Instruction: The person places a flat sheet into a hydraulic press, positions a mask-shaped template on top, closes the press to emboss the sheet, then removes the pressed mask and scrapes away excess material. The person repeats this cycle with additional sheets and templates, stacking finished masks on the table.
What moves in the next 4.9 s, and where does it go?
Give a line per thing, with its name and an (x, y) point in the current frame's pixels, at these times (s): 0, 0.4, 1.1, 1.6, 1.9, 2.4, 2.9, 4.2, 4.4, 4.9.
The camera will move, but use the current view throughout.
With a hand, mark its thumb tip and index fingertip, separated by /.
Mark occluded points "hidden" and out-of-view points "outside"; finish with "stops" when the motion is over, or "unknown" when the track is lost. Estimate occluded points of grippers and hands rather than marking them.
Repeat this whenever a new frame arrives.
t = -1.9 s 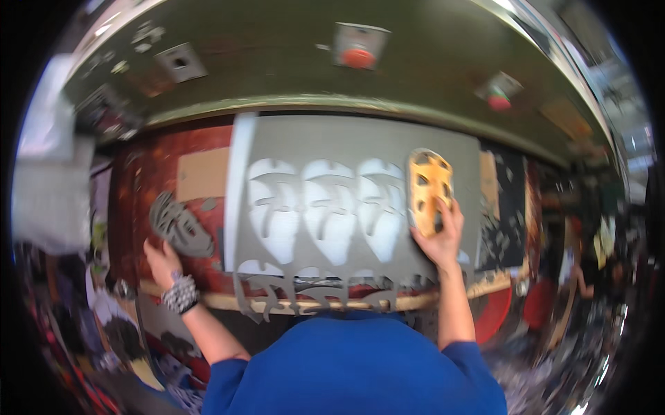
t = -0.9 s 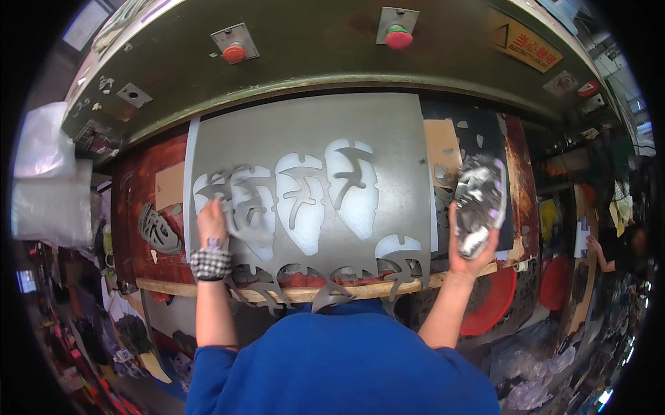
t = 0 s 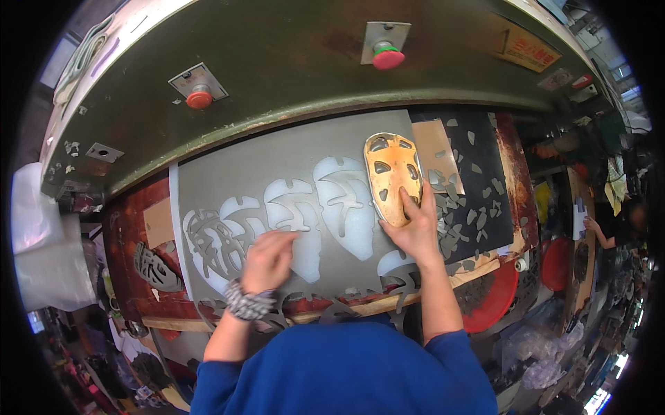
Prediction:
orange metal cutting die: (394, 177) (378, 140) (378, 140) (378, 140) (386, 164) (435, 218) (485, 229) (501, 219) (500, 217) (498, 223)
large grey sheet with cutouts: (301, 213) (299, 197) (293, 181) (293, 184) (297, 213) stops
red wooden sliding press table: (317, 223) (317, 220) (311, 213) (313, 204) (306, 218) stops
grey mask-shaped cut piece: hidden hidden hidden hidden hidden (424, 211) (198, 250) (137, 285) (147, 271) (161, 264)
left hand: (284, 249)/(294, 235) (194, 269)/(178, 261) (176, 209)/(171, 206) (172, 246)/(182, 246) (155, 241)/(150, 237) (424, 201)/(419, 213) (168, 244)/(185, 241) (111, 251)/(103, 239) (169, 276)/(166, 264) (196, 274)/(181, 260)
right hand: (386, 221)/(406, 187) (426, 176)/(442, 167) (391, 122)/(439, 113) (422, 205)/(423, 209) (383, 208)/(405, 168) (440, 249)/(453, 211) (473, 248)/(499, 230) (480, 235)/(500, 224) (481, 235)/(501, 223) (481, 243)/(503, 230)

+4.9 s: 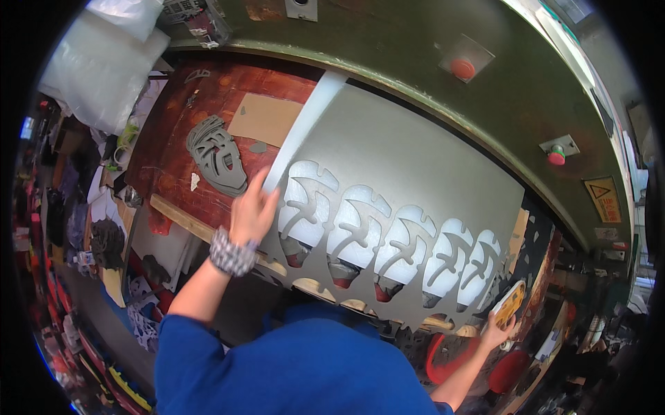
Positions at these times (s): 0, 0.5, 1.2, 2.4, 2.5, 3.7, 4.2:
orange metal cutting die: (509, 306) (466, 243) (336, 181) (336, 181) (336, 181) (405, 276) (364, 267)
large grey sheet with cutouts: (395, 207) (390, 208) (397, 216) (376, 262) (375, 266) (322, 342) (322, 342)
red wooden sliding press table: (353, 202) (353, 202) (353, 202) (349, 214) (348, 216) (344, 229) (344, 229)
grey mask-shaped cut piece: hidden hidden hidden hidden hidden (281, 301) (200, 231)
left hand: (275, 193)/(266, 170) (297, 194)/(289, 174) (296, 192)/(294, 173) (260, 246)/(259, 247) (257, 251)/(257, 253) (275, 260)/(273, 256) (178, 198)/(189, 204)
right hand: (493, 313)/(511, 313) (440, 290)/(480, 263) (351, 208)/(391, 176) (473, 325)/(467, 325) (471, 330)/(467, 328) (367, 344)/(410, 323) (331, 328)/(369, 310)

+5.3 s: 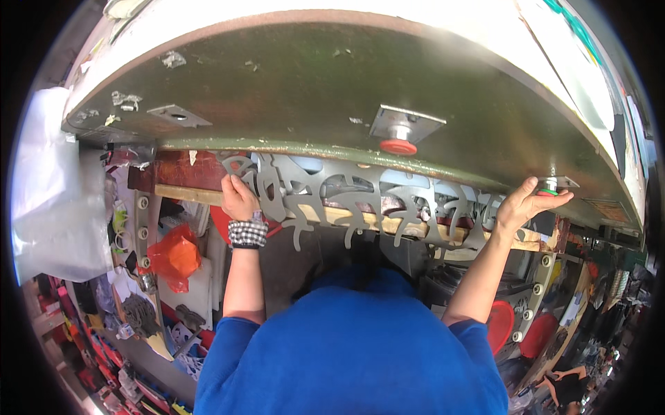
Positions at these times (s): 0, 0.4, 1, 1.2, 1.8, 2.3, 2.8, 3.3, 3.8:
orange metal cutting die: (365, 183) (364, 171) (364, 171) (359, 206) (374, 239) (480, 267) (398, 221) (408, 185) hidden
large grey sheet with cutouts: (379, 192) (376, 194) (375, 217) stops
red wooden sliding press table: (353, 192) (350, 186) (345, 236) (345, 236) (345, 236) (345, 236) (345, 236) (351, 209) (353, 216)
grey mask-shaped cut piece: (258, 182) (257, 184) (183, 222) (200, 227) (195, 252) (195, 252) (195, 252) (195, 252) hidden
grey mask-shaped cut piece: hidden hidden hidden hidden (352, 248) (213, 252) (226, 256) (241, 229) (237, 180)
left hand: (233, 174)/(233, 174) (236, 179)/(236, 178) (167, 221)/(166, 210) (190, 222)/(185, 221) (352, 246)/(348, 247) (190, 248)/(203, 252) (203, 255)/(212, 249) (237, 237)/(233, 229) (236, 193)/(235, 190)
right hand: (529, 174)/(566, 195) (503, 215)/(500, 218) (382, 220)/(410, 191) (339, 263)/(357, 221) (363, 290)/(398, 236) (453, 293)/(492, 274) (383, 261)/(416, 225) (450, 217)/(488, 202) (519, 174)/(563, 192)

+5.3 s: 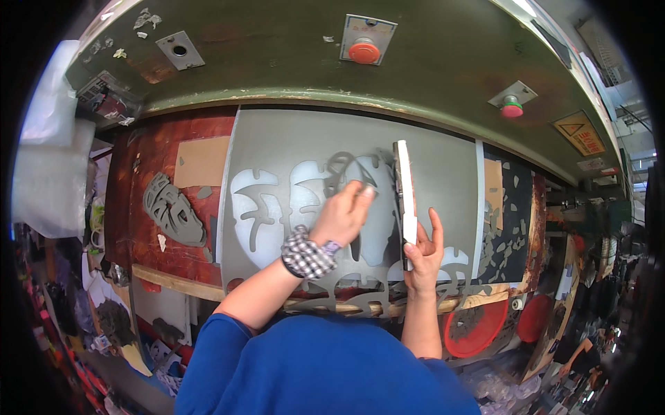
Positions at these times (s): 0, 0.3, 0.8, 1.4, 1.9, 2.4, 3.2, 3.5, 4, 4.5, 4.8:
orange metal cutting die: (405, 202) (436, 211) (496, 285) (505, 282) (498, 253) (425, 190) (433, 154) (433, 154) (433, 154) (424, 189) (417, 186)
large grey sheet with cutouts: (348, 202) (348, 202) (348, 202) (348, 202) (348, 202) (348, 202) (348, 202) (348, 202) (337, 176) (344, 191) (344, 191)
red wooden sliding press table: (332, 213) (332, 213) (332, 213) (332, 213) (332, 213) (332, 213) (338, 208) (385, 186) (404, 191) (350, 202) (350, 202)
grey mask-shaped cut piece: (355, 192) (354, 197) (243, 178) (172, 179) (171, 201) (170, 203) (172, 182) stops
left hand: (368, 190)/(361, 199) (345, 171)/(356, 183) (218, 167)/(231, 166) (141, 197)/(146, 191) (164, 212)/(147, 214) (171, 208)/(152, 195) (208, 198)/(210, 204) (200, 191)/(200, 193) (214, 188)/(211, 186) (198, 226)/(194, 220) (230, 212)/(224, 200)
right hand: (402, 246)/(430, 210) (441, 246)/(450, 216) (501, 309)/(487, 280) (515, 298)/(495, 273) (482, 282)/(499, 262) (404, 232)/(447, 200) (486, 115)/(536, 133) (465, 143)/(509, 149) (416, 197)/(417, 192) (397, 231)/(434, 201) (397, 229)/(432, 192)

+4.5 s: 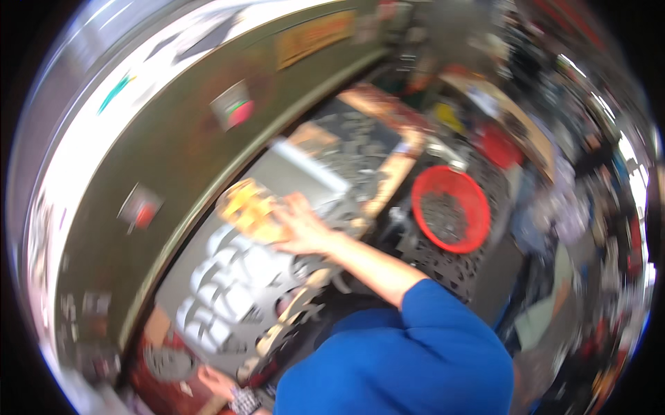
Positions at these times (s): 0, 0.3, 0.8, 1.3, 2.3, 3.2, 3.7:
orange metal cutting die: (253, 211) (248, 214) (263, 187) (360, 152) (234, 149) stops
large grey sheet with cutouts: (244, 265) (244, 265) (244, 265) (244, 265) (237, 252) (209, 222) (220, 228)
red wooden sliding press table: (275, 244) (275, 244) (275, 244) (275, 244) (234, 238) (233, 188) (249, 179)
grey mask-shaped cut piece: hidden hidden (253, 216) (174, 376) (152, 341) hidden hidden
left hand: (205, 367)/(201, 367) (200, 339)/(191, 338) (235, 216)/(247, 220) (169, 388)/(177, 387) (199, 346)/(191, 348) (150, 300)/(141, 302) (163, 313)/(156, 316)
right hand: (278, 245)/(271, 205) (280, 242)/(266, 202) (289, 203)/(284, 178) (394, 148)/(365, 152) (272, 156)/(281, 132) (244, 154)/(256, 148) (272, 170)/(278, 166)

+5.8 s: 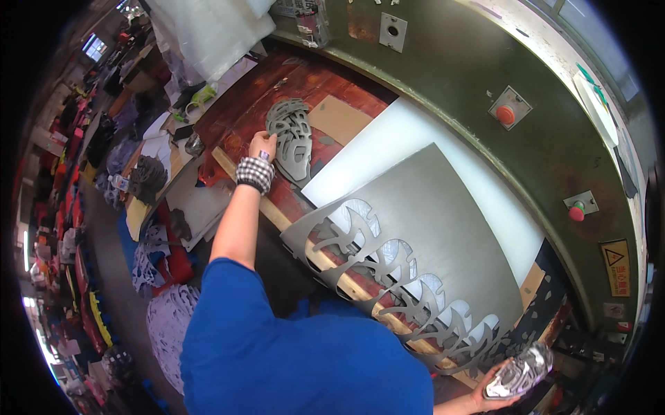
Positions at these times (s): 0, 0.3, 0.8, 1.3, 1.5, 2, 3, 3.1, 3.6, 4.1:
orange metal cutting die: (519, 371) (512, 319) (498, 287) (491, 291) (486, 283) (429, 197) hidden hidden (418, 242) (385, 260)
large grey sheet with cutouts: (410, 254) (410, 254) (410, 254) (410, 254) (410, 254) (410, 254) (410, 254) (410, 254) (409, 269) (376, 318)
red wooden sliding press table: (379, 213) (379, 213) (379, 213) (379, 213) (379, 213) (379, 213) (379, 213) (379, 213) (383, 269) (354, 287)
left hand: (276, 134)/(267, 132) (282, 163)/(264, 151) (278, 138)/(274, 130) (276, 143)/(270, 137) (283, 152)/(272, 141) (308, 212)/(305, 210) (320, 199)/(318, 201) (318, 198)/(316, 200) (301, 214)/(300, 214) (374, 257)/(376, 245)
right hand: (522, 387)/(528, 370) (513, 350)/(515, 325) (507, 317)/(503, 294) (494, 318)/(493, 299) (482, 311)/(489, 290) (411, 234)/(441, 205) (523, 327)/(545, 356) (477, 328)/(509, 348) (403, 336)/(433, 337) (405, 327)/(421, 322)

